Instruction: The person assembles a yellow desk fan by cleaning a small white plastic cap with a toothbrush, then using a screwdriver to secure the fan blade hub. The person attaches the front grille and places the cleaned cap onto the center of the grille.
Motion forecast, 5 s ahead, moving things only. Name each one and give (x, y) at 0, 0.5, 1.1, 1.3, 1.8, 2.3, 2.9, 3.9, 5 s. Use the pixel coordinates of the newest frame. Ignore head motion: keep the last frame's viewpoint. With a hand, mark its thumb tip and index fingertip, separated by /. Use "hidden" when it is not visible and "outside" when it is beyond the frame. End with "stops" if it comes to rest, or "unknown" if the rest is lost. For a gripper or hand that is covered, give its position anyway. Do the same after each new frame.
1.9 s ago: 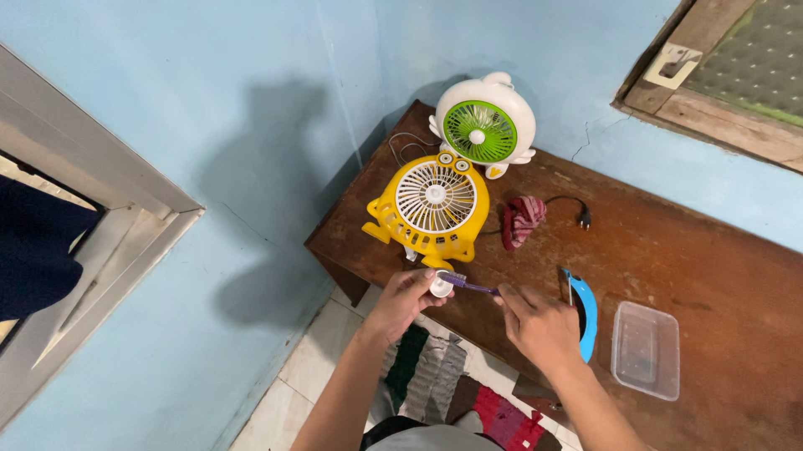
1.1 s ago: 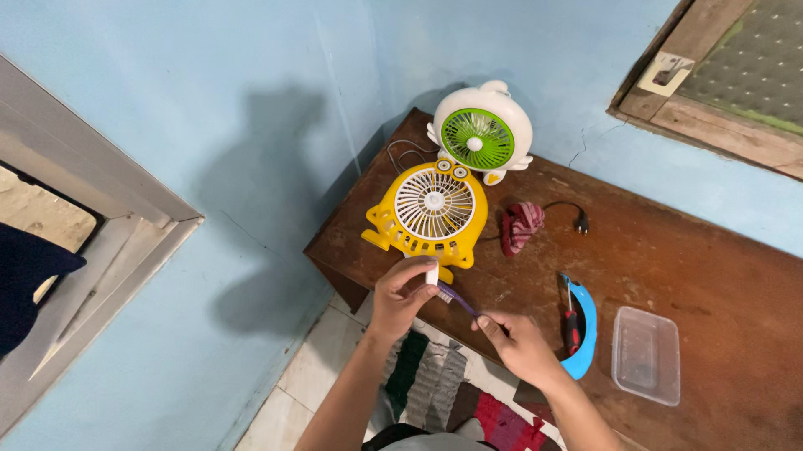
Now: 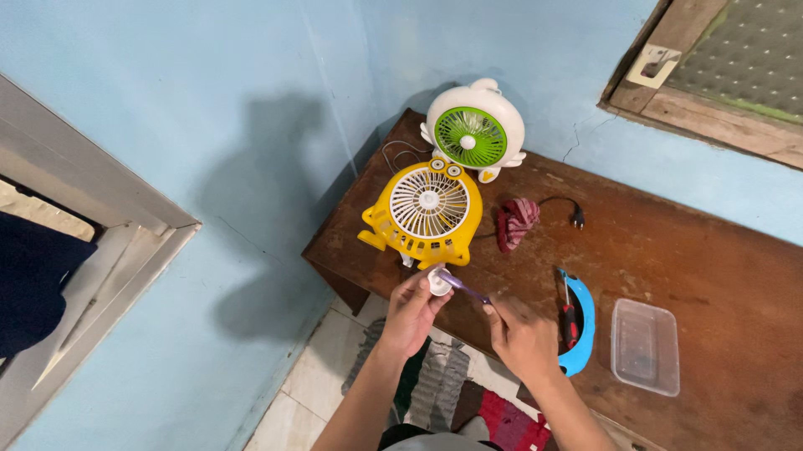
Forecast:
small white plastic cap: (439, 283) (446, 286) (462, 287) (483, 293) (495, 291) (485, 283) (472, 282) (472, 277) (480, 280)
purple toothbrush: (478, 297) (488, 304) (530, 314) (522, 317) (547, 313) (522, 309) (519, 297) (507, 293) (514, 302)
left hand: (422, 281)/(440, 268) (433, 282)/(449, 272) (468, 302)/(462, 275) (495, 309)/(486, 281) (505, 306)/(494, 279) (491, 293)/(488, 273) (476, 288)/(468, 276) (459, 275)/(455, 269) (477, 289)/(471, 273)
right hand: (492, 308)/(494, 298) (498, 316)/(502, 305) (539, 331)/(539, 321) (537, 330)/(537, 321) (554, 324)/(555, 316) (535, 321)/(535, 311) (524, 307)/(523, 299) (516, 306)/(517, 299) (520, 313)/(520, 304)

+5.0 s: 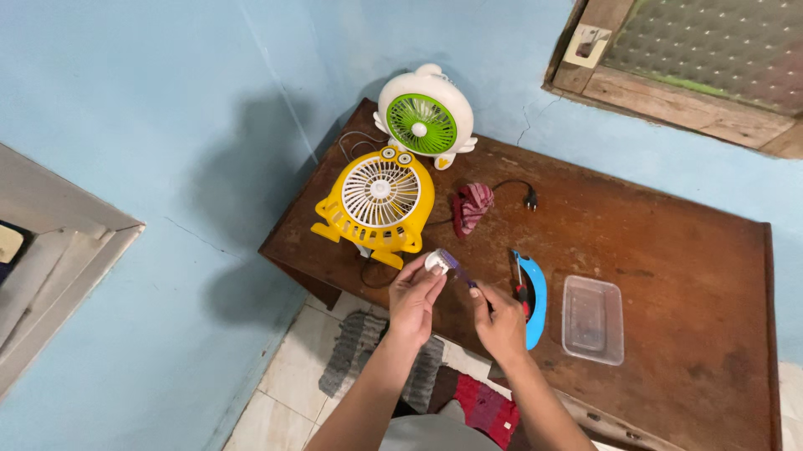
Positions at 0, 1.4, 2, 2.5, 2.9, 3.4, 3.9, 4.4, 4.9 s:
small white plastic cap: (435, 262) (429, 224) (401, 213) (412, 233) (422, 236) (388, 192) (378, 196) stops
purple toothbrush: (468, 281) (450, 237) (462, 257) (459, 274) (447, 262) (429, 244) (406, 220) stops
left hand: (432, 271)/(427, 256) (416, 224)/(421, 224) (388, 209)/(394, 209) (400, 227)/(402, 226) (411, 230)/(411, 229) (377, 196)/(380, 192) (359, 210)/(368, 187) stops
right hand: (474, 291)/(475, 282) (455, 257)/(461, 252) (464, 280)/(468, 280) (462, 289)/(466, 282) (431, 248)/(435, 224) (390, 204)/(391, 184) (376, 206)/(380, 191) (370, 193)/(402, 200) (379, 205)/(386, 196)

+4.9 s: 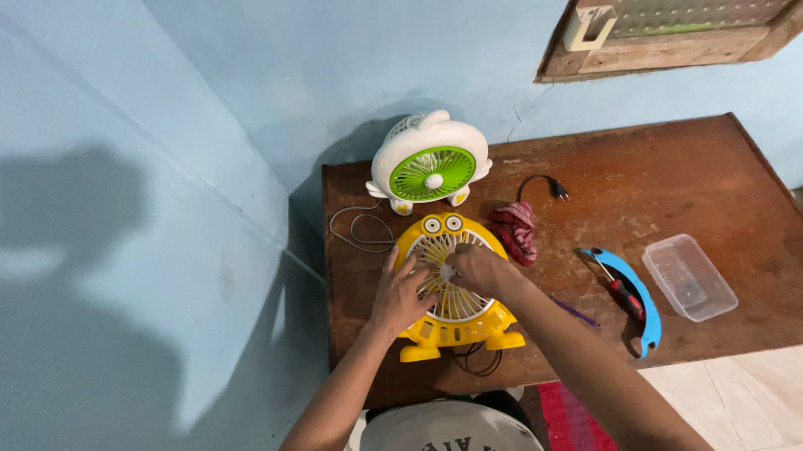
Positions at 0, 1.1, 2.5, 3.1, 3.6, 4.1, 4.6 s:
left hand: (436, 298)/(431, 266) (437, 299)/(428, 269) (451, 284)/(444, 266) (446, 278)/(443, 260) stops

